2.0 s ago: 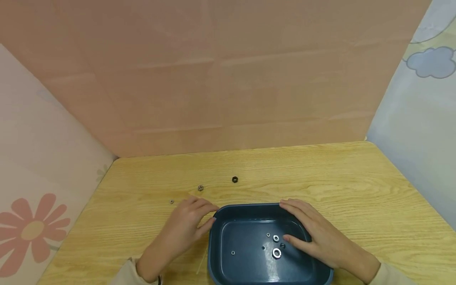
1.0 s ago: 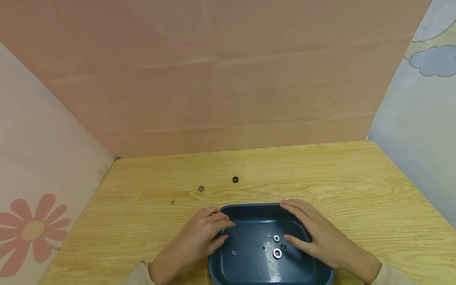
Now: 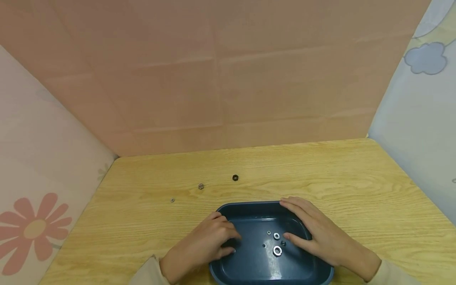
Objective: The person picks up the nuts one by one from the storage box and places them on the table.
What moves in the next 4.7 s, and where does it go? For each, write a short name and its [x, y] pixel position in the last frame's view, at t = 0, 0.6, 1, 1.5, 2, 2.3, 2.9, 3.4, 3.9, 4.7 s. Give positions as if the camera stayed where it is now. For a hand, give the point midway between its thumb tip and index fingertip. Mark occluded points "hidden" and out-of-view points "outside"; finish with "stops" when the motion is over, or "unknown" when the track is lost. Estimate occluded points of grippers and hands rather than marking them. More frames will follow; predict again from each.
tiny metal nut: [234, 251] [234, 251] [234, 251] [234, 251] [234, 250] [235, 248] [237, 244] [238, 244] [239, 243] [233, 230]
left hand: [241, 252] [239, 257] [238, 258] [237, 258] [237, 258] [237, 257] [241, 251] [242, 251] [243, 250] [237, 234]

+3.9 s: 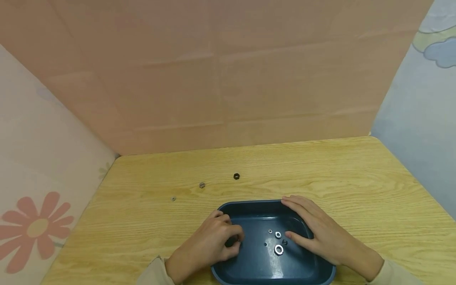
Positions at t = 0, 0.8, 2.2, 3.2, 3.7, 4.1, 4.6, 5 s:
tiny metal nut: [239, 241] [234, 229] [194, 189] [180, 181] [177, 180] [177, 181] [176, 182] hidden
left hand: [244, 249] [238, 233] [197, 192] [181, 182] stops

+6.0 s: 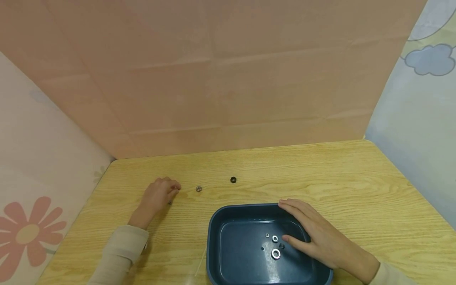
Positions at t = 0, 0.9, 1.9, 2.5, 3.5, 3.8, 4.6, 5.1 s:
left hand: [180, 192] [180, 189] [198, 190] [208, 195] [224, 213] [228, 221] [239, 232] [238, 229]

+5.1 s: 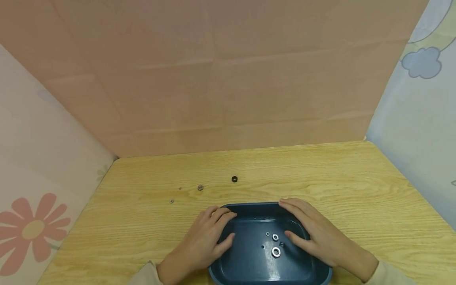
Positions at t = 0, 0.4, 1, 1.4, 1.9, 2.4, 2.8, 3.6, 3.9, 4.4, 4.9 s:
right hand: [286, 220] [286, 222] [282, 232] [284, 239] [283, 248] [286, 251] [288, 253] [287, 251] [288, 249] stops

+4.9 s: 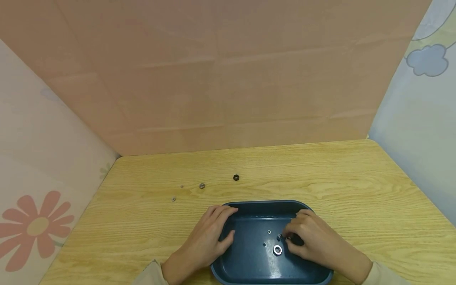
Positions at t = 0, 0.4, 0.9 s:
medium steel hex nut: [288, 237] [287, 234] [292, 217]
right hand: [290, 244] [289, 241] [295, 221]

